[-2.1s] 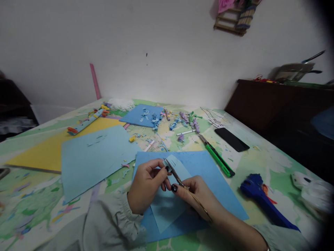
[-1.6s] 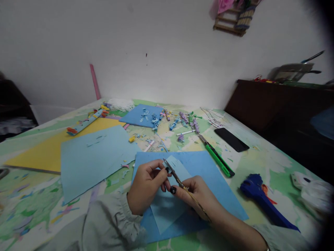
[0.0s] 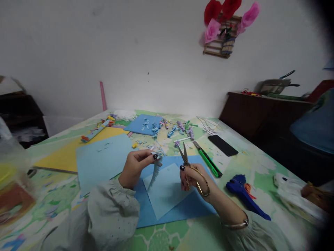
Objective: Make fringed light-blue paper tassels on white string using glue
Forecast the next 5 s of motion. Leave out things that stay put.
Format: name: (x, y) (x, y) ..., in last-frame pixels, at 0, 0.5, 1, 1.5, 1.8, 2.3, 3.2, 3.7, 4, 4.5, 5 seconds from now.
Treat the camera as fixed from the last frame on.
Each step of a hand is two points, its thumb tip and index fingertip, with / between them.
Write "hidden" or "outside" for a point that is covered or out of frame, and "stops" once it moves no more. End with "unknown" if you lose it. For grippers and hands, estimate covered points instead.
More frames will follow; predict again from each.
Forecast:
gold-handled scissors: (188, 166) (185, 175) (185, 176) (187, 175) (185, 182) (187, 176) (188, 179) (187, 180) (187, 180) stops
fringed light-blue paper strip: (156, 169) (157, 186) (157, 185) (147, 190) (151, 189) (151, 186) (157, 194) (157, 195) (157, 197) (157, 196) (155, 193)
left hand: (156, 156)/(158, 159) (166, 171)/(163, 164) (163, 173)/(161, 173) (162, 172)/(158, 176) (163, 171)/(160, 175) (163, 171)/(163, 175) (166, 182)/(171, 183) (169, 184)/(170, 181) (171, 189)/(171, 183) (170, 184)/(171, 183) (170, 178)/(169, 182)
right hand: (180, 167)/(184, 182) (177, 174)/(186, 188) (180, 178)/(185, 186) (179, 180)/(187, 188) (179, 191)/(190, 197) (179, 178)/(186, 187) (175, 182)/(180, 179) (175, 184)/(180, 180) (175, 184)/(180, 180) (175, 184)/(180, 180) (174, 182)/(180, 183)

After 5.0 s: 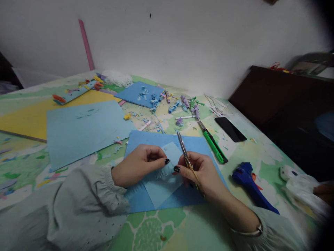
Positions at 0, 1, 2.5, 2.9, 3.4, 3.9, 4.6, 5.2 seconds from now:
gold-handled scissors: (189, 165) (185, 173) stops
fringed light-blue paper strip: (148, 178) (143, 169) stops
left hand: (170, 162)/(167, 166) (162, 147)/(159, 151) (162, 147)/(160, 151) (162, 147)/(160, 151) (163, 147)/(160, 151) (163, 147)/(160, 150) (163, 147)/(160, 151) (162, 144)/(158, 148)
right hand: (175, 169)/(181, 169) (174, 184)/(184, 186) (173, 184)/(184, 185) (172, 185)/(183, 185) (172, 185)/(184, 185) (172, 186)/(184, 185) (170, 184)/(183, 184) (177, 181)/(186, 184)

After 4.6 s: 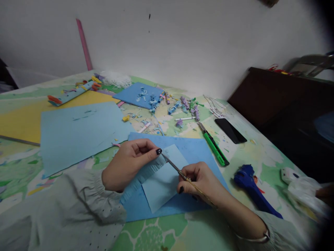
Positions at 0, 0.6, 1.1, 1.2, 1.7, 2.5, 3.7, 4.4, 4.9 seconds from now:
right hand: (172, 191)/(184, 189) (178, 188)/(188, 190) (176, 190)/(186, 189) (175, 191)/(186, 189) (175, 192)/(186, 189) (173, 192)/(186, 190) (172, 191)/(186, 189) (176, 187)/(188, 188) (175, 191)/(186, 188)

